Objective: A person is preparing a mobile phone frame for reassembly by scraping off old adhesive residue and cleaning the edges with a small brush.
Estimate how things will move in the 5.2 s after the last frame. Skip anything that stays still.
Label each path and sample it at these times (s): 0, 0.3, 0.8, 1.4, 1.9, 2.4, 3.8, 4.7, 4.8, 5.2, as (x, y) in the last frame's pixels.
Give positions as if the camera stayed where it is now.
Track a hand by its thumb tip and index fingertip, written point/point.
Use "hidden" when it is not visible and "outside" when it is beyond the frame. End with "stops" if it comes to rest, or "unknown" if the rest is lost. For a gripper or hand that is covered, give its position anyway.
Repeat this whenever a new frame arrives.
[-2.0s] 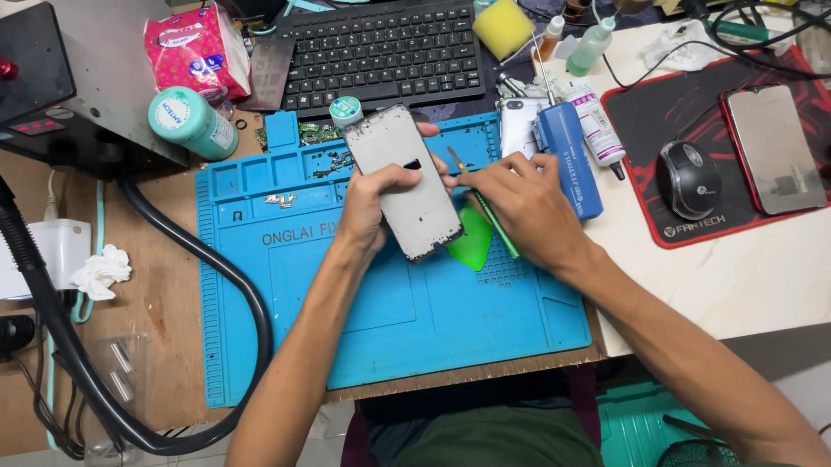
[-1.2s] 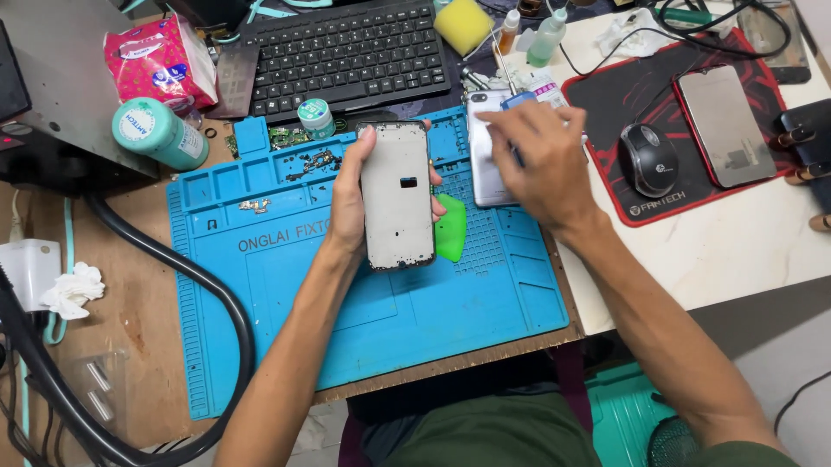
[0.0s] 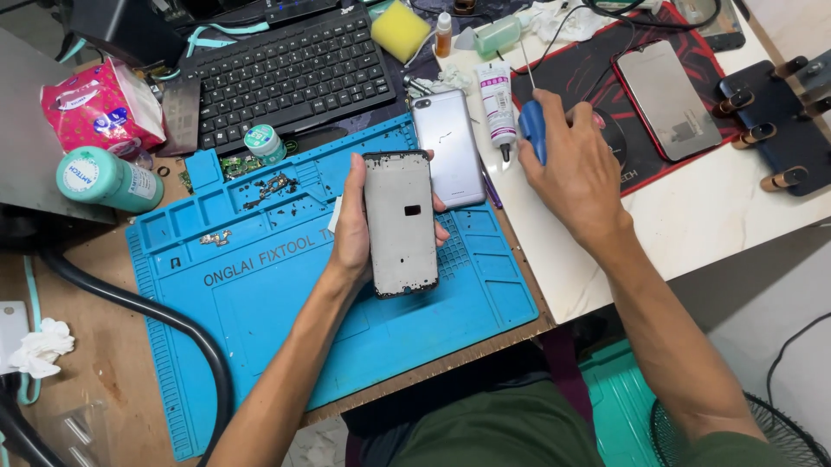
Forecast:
gray phone frame: (401, 222) (401, 221) (388, 219) (381, 218) (392, 223) (399, 226) (359, 204) (297, 198) stops
purple toothbrush: (492, 189) (492, 189) (492, 189) (492, 189) (492, 189) (492, 189) (439, 168) (369, 145) (349, 172) (350, 163)
silver smartphone: (449, 149) (449, 149) (449, 149) (424, 172) (418, 173) stops
left hand: (356, 157)/(435, 158) (356, 157)/(435, 157) (333, 163)/(420, 150) (326, 163)/(412, 151) (336, 166)/(423, 155) (343, 168)/(431, 157) (294, 151)/(384, 139) (199, 169)/(334, 163) (195, 167)/(332, 162) (202, 172)/(327, 160)
right hand: (520, 140)/(539, 94) (519, 143)/(533, 101) (485, 163)/(470, 143) (443, 172)/(439, 152) (493, 175)/(487, 150) (499, 191)/(485, 159) (462, 192)/(447, 211) (405, 158)/(366, 145) (389, 178)/(345, 166) (393, 172)/(353, 162)

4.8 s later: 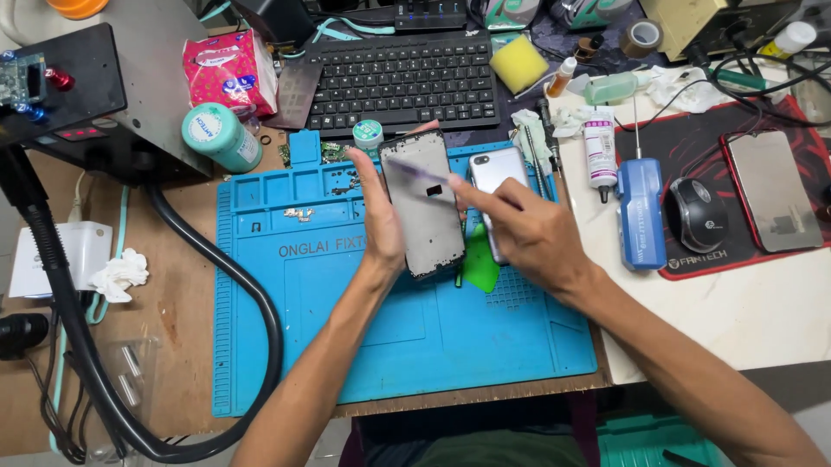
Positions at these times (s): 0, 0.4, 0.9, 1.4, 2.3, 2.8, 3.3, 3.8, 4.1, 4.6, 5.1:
gray phone frame: (423, 202) (423, 202) (414, 198) (427, 207) (412, 198) (374, 171) (393, 98) (363, 83) (364, 82) (354, 84) (370, 96)
purple toothbrush: (452, 187) (454, 180) (470, 163) (505, 149) (446, 198) (434, 232) (488, 158) (511, 124) (507, 143) (459, 175) (479, 167)
left hand: (342, 152)/(460, 177) (344, 157)/(454, 173) (329, 157)/(436, 155) (362, 166)/(460, 170) (339, 158)/(427, 148) (301, 138)/(390, 131) (309, 48)/(426, 68) (275, 35)/(390, 41) (271, 33)/(398, 39) (262, 51)/(388, 53) (284, 48)/(395, 47)
right hand: (490, 202)/(453, 181) (497, 197)/(463, 180) (511, 190)/(478, 168) (533, 176)/(507, 156) (480, 212)/(445, 192) (472, 233)/(439, 229) (526, 200)/(489, 159) (539, 164)/(526, 132) (527, 175)/(525, 139) (498, 207)/(476, 176) (513, 197)/(504, 169)

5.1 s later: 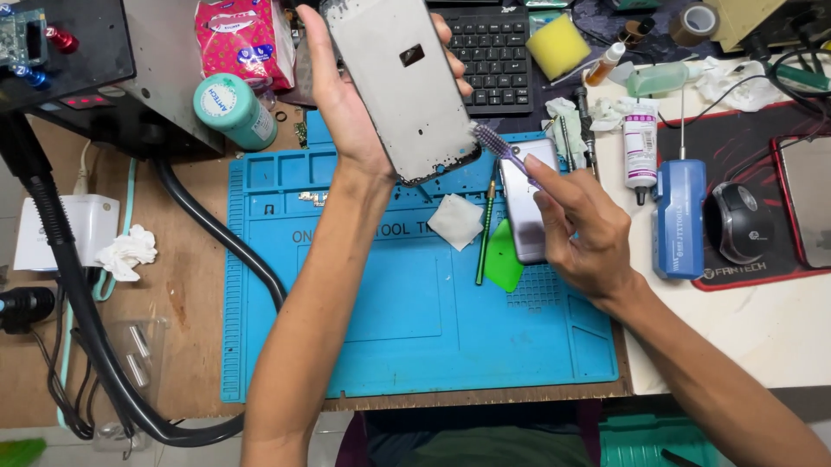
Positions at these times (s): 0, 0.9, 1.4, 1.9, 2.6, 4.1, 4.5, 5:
gray phone frame: (400, 78) (476, 120) (413, 106) (425, 108) (466, 177) (443, 151) (439, 126) (438, 109)
green-handled craft knife: (486, 227) (486, 227) (486, 227) (486, 227) (486, 227) (486, 227) (486, 227) (524, 227)
purple toothbrush: (525, 167) (504, 153) (506, 179) (569, 145) (601, 135) (567, 166) (595, 189) (595, 189)
left hand: (306, 18)/(432, 22) (431, 38)/(517, 26) (336, 41)/(449, 57) (343, 44)/(447, 8) (405, 89)/(514, 82) (405, 99)/(473, 103) (420, 114)/(435, 90) (448, 142)/(428, 67)
right hand: (542, 195)/(537, 164) (522, 194)/(507, 159) (535, 202)/(519, 176) (574, 172)/(574, 137) (584, 169)/(592, 132) (525, 191)/(518, 174) (498, 221)/(482, 224) (504, 221)/(509, 218)

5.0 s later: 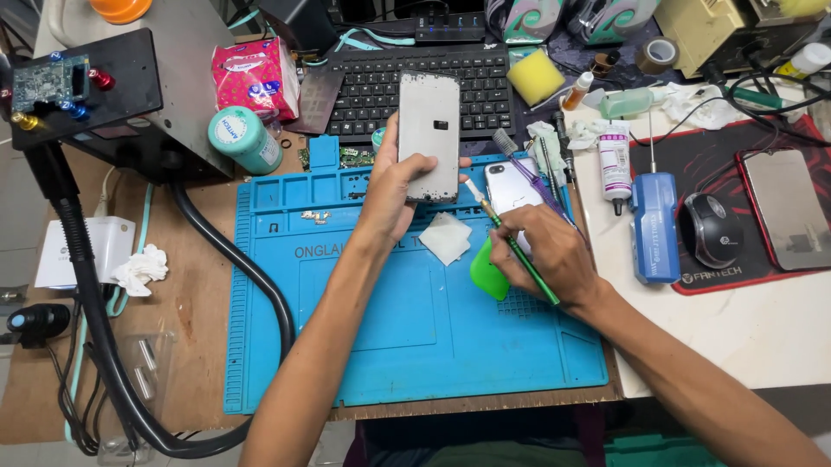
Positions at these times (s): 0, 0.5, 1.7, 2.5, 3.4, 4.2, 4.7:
gray phone frame: (428, 136) (475, 167) (494, 203) (479, 177) (422, 164) (427, 195) (421, 191)
green-handled craft knife: (512, 241) (524, 238) (599, 174) (587, 173) (562, 215) (525, 231) (526, 233)
left hand: (438, 165)/(419, 100) (475, 158)/(489, 164) (495, 200)/(470, 226) (536, 219)/(526, 168) (471, 155)/(484, 139) (486, 190)/(456, 150) (481, 183)/(447, 144)
right hand: (493, 236)/(497, 233) (505, 223)/(506, 219) (556, 161)/(586, 161) (546, 172)/(577, 158) (548, 181)/(519, 191) (505, 215)/(504, 200) (503, 214)/(506, 205)

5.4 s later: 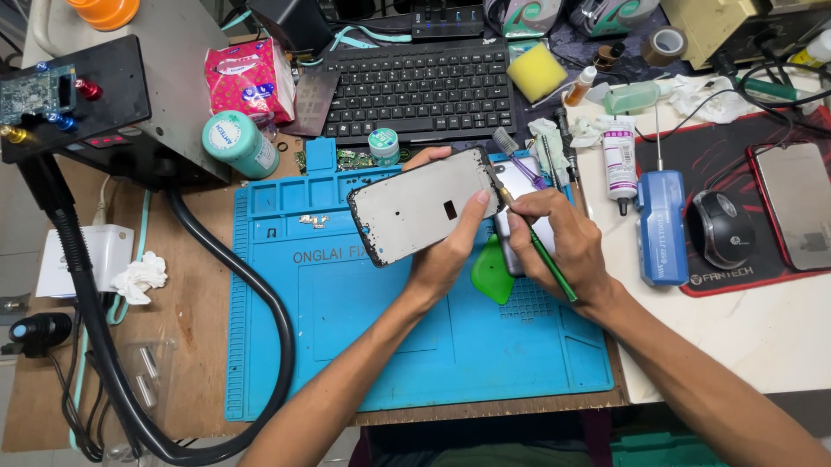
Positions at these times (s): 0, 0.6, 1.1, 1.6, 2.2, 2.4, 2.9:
gray phone frame: (426, 205) (417, 207) (415, 206) (407, 204) (404, 208) (406, 212) (407, 217)
green-handled craft knife: (534, 240) (535, 241) (535, 246) (529, 247) (526, 259) stops
left hand: (486, 192)/(446, 153) (478, 185)/(434, 149) (470, 183)/(430, 148) (466, 181)/(423, 149) (460, 181)/(417, 150) (465, 180)/(418, 154) (461, 179)/(421, 156)
right hand: (514, 212)/(515, 210) (520, 223)/(516, 216) (511, 224)/(509, 217) (510, 224)/(508, 212) (507, 234)/(502, 229) stops

